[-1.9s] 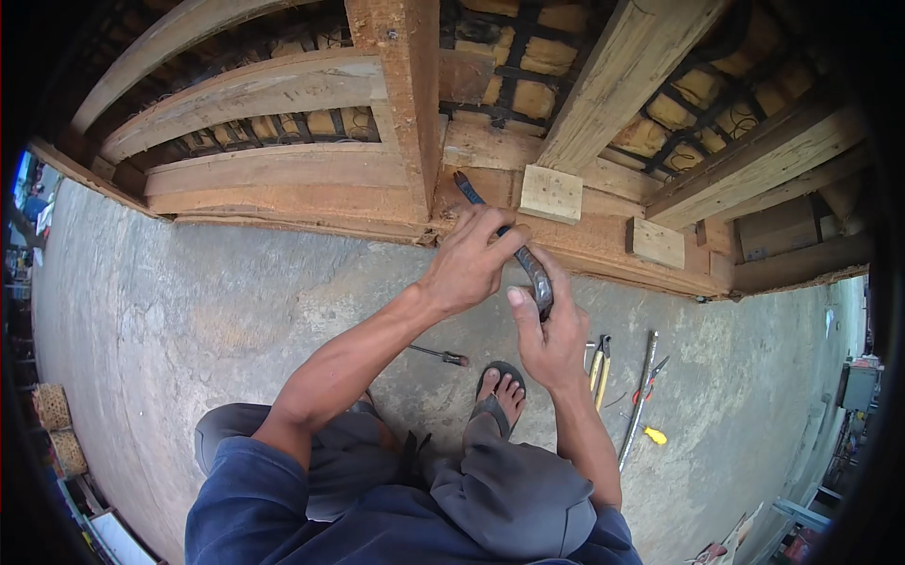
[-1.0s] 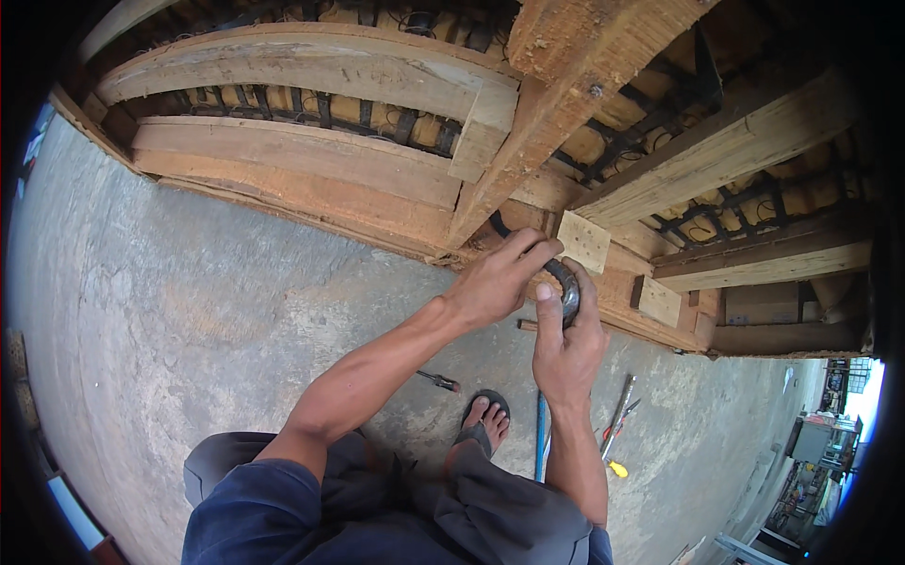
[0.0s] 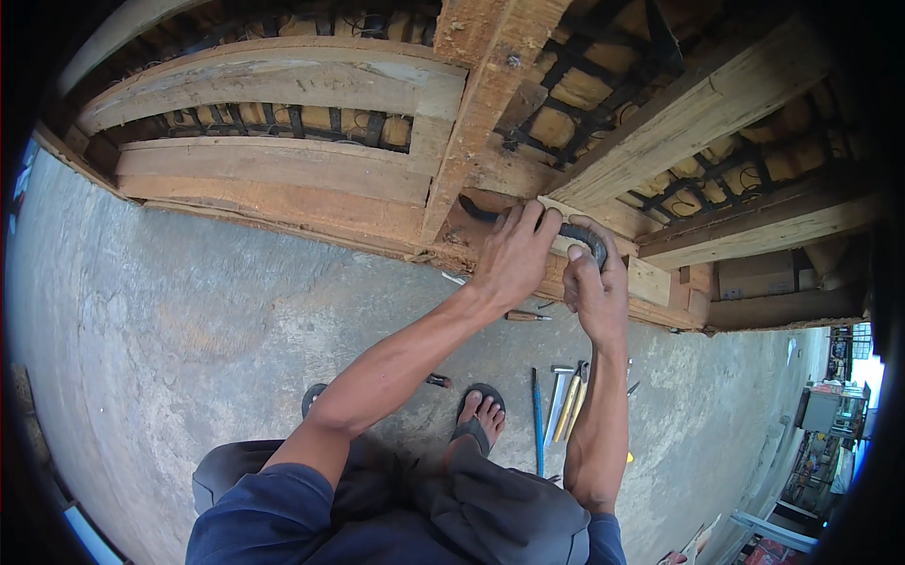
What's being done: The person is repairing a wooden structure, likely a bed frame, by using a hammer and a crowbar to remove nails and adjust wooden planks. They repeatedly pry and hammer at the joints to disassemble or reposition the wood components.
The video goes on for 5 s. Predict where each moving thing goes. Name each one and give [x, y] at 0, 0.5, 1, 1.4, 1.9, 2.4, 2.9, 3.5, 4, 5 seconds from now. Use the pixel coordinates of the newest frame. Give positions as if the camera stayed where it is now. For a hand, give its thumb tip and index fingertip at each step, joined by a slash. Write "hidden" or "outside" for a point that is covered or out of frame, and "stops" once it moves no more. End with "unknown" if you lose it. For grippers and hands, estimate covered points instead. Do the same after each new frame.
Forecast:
dark blue-black crowbar: [534, 225] [527, 218] [524, 218] [522, 215] [532, 210] [529, 212] [520, 208] [534, 211] [531, 209] [534, 217]
bright blue crowbar: [537, 421] [537, 421] [537, 421] [537, 421] [537, 421] [537, 408] [655, 365] [593, 353] [642, 348] [636, 355]
steel hammer: [556, 404] [562, 399] [557, 401] [705, 473] [591, 326] [605, 403] stops
left hand: [534, 241]/[550, 217] [520, 231]/[538, 214] [515, 234]/[533, 217] [517, 231]/[535, 214] [533, 223]/[539, 208] [550, 221]/[544, 204] [543, 222]/[540, 214] [551, 218]/[544, 218] [551, 213]/[541, 213] [551, 228]/[541, 223]
right hand: [572, 251]/[570, 225] [549, 395]/[556, 392] [549, 409]/[560, 410] [693, 456]/[693, 441] [579, 344]/[576, 348] [533, 426]/[549, 415] [625, 382]/[627, 369] [574, 360]/[573, 347] [612, 371]/[591, 373] [622, 379]/[600, 379]

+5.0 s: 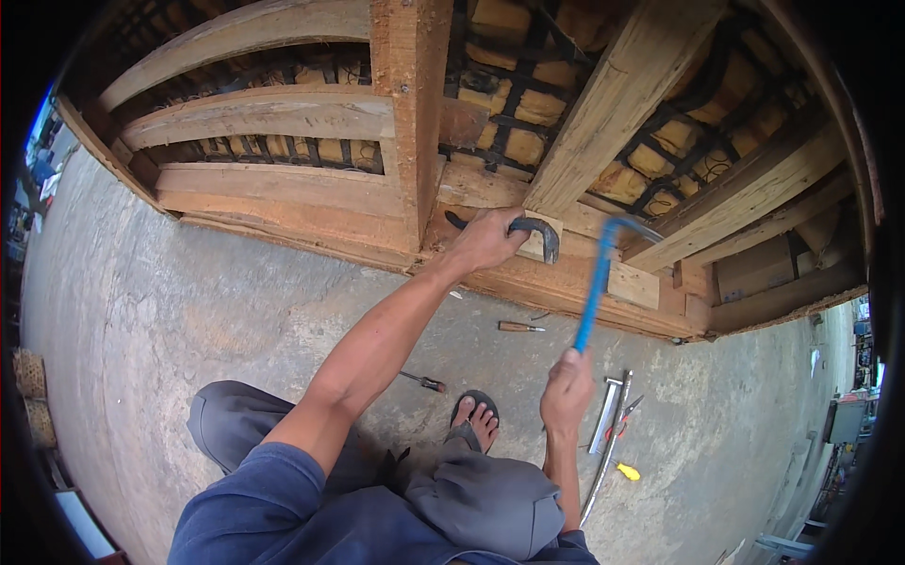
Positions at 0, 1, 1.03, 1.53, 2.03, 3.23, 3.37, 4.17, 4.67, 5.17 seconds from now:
dark blue-black crowbar: [503, 225] [469, 245] [458, 251] [439, 167] [453, 159] [461, 171] [471, 160] [396, 331] [432, 297] [401, 306]
bright blue crowbar: [584, 328] [559, 379] [558, 377] [526, 363] [548, 378] [512, 343] [514, 356] [529, 393] stops
left hand: [518, 233]/[511, 230] [474, 253]/[474, 232] [471, 247]/[471, 227] [445, 193]/[439, 190] [441, 178]/[437, 181] [457, 179]/[451, 177] [464, 177]/[459, 174] [412, 343]/[408, 336] [439, 277]/[449, 292] [411, 295]/[414, 306]
right hand: [588, 364]/[571, 370] [537, 400]/[530, 411] [534, 399]/[528, 411] [503, 386]/[504, 395] [519, 399]/[522, 409] [497, 363]/[497, 372] [500, 376]/[499, 385] [525, 410]/[532, 415] [522, 415]/[529, 420] [557, 419]/[583, 404]

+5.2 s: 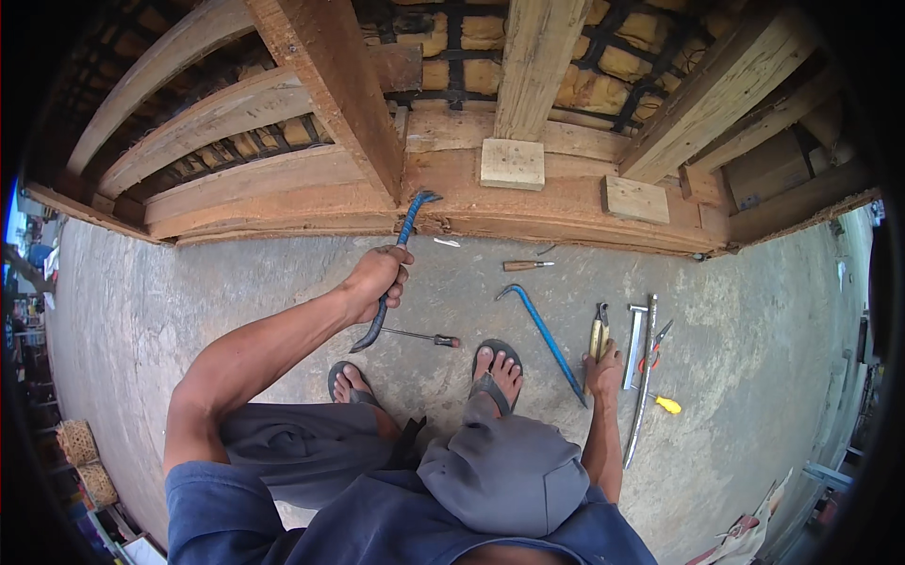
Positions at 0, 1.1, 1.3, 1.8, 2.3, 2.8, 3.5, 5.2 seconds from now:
dark blue-black crowbar: [394, 266] [380, 353] [381, 346] [374, 343] [371, 345] [387, 340] [387, 345] [481, 291]
yellow-handled pincers: [600, 340] [461, 158] [469, 162] [458, 158] [456, 139] [449, 137] [456, 96] [594, 348]
left hand: [402, 252]/[409, 262] [386, 349]/[387, 352] [384, 348]/[386, 348] [380, 349]/[382, 350] [377, 348]/[379, 347] [394, 344]/[395, 342] [391, 347]/[392, 344] [178, 17]/outside
right hand: [587, 358]/[612, 338] [474, 182]/[474, 158] [473, 179]/[469, 155] [465, 177]/[466, 148] [478, 146]/[450, 130] [488, 154]/[469, 129] [455, 145]/[452, 130] [491, 325]/[498, 311]

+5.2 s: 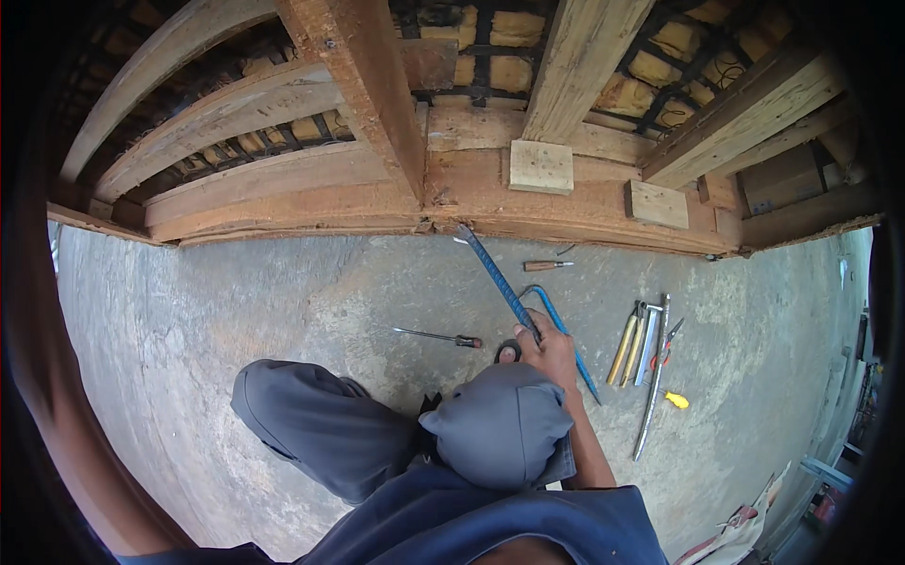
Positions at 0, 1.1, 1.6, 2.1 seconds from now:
dark blue-black crowbar: [509, 294] [490, 288] [514, 286] [541, 251]
right hand: [521, 329]/[526, 314] [488, 326]/[500, 311] [512, 311]/[518, 289] [536, 245]/[541, 232]

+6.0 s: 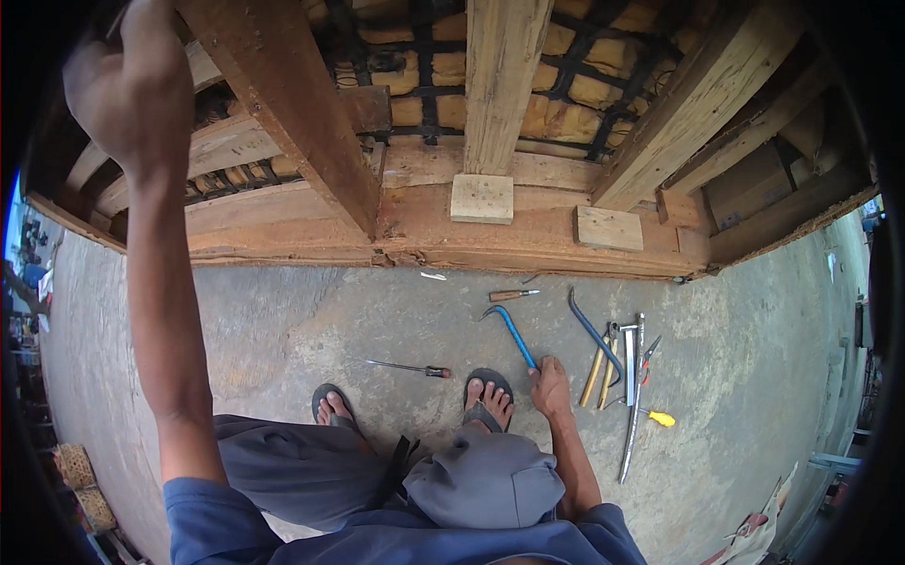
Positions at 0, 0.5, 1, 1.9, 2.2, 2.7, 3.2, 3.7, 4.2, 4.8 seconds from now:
dark blue-black crowbar: [595, 335] [595, 335] [595, 335] [595, 335] [595, 335] [594, 335] [439, 261] [418, 205] [432, 190] [440, 178]
bright blue crowbar: [523, 349] [484, 281] [355, 189] [431, 269] [509, 323] [509, 335] [500, 327] stops
right hand: [528, 371]/[536, 362] [466, 319]/[473, 294] [458, 378]/[461, 362] [435, 365]/[448, 332] [554, 366]/[554, 354] [597, 356]/[606, 354] [513, 382]/[527, 348] [512, 394]/[516, 375] [523, 372]/[528, 357] [524, 365]/[531, 348]

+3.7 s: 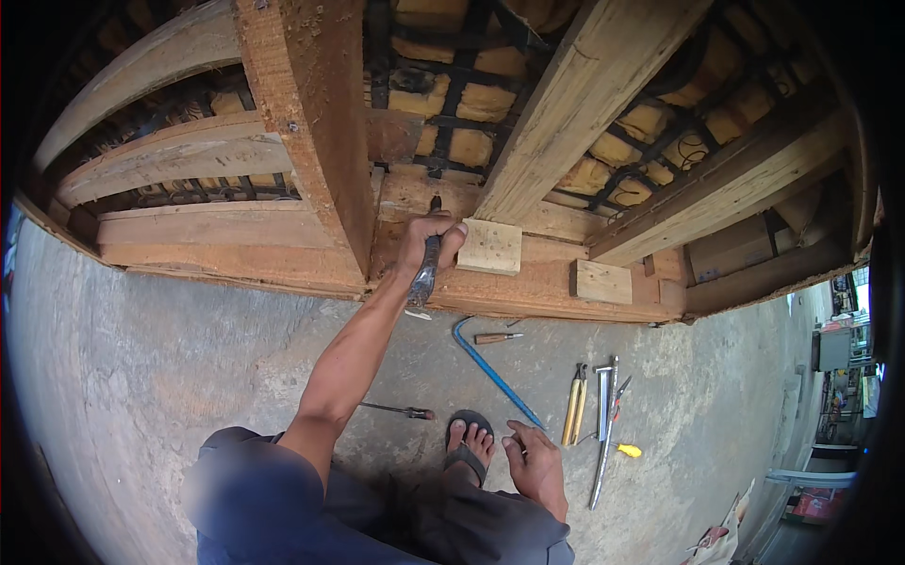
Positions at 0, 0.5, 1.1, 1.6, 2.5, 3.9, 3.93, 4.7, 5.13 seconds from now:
dark blue-black crowbar: [431, 250] [449, 237] [459, 225] [426, 225] [453, 231] [454, 232] [455, 230] [465, 232] [465, 235]
steel hammer: [602, 403] [602, 403] [602, 403] [603, 402] [544, 432] [493, 330] [500, 326] [697, 427] [535, 323]
left hand: [463, 228]/[445, 244] [475, 219]/[459, 239] [474, 196]/[462, 222] [463, 199]/[447, 223] [473, 205]/[463, 232] [477, 215]/[463, 225] [478, 215]/[463, 225] [484, 226]/[461, 232] [475, 238]/[471, 228]
right hand: [508, 442]/[512, 424] [516, 419]/[520, 404] [510, 408]/[517, 392] [587, 422]/[600, 418] [513, 360]/[525, 346] [508, 358]/[511, 358] [510, 356]/[512, 357] [587, 379]/[571, 364] [570, 353]/[569, 353]

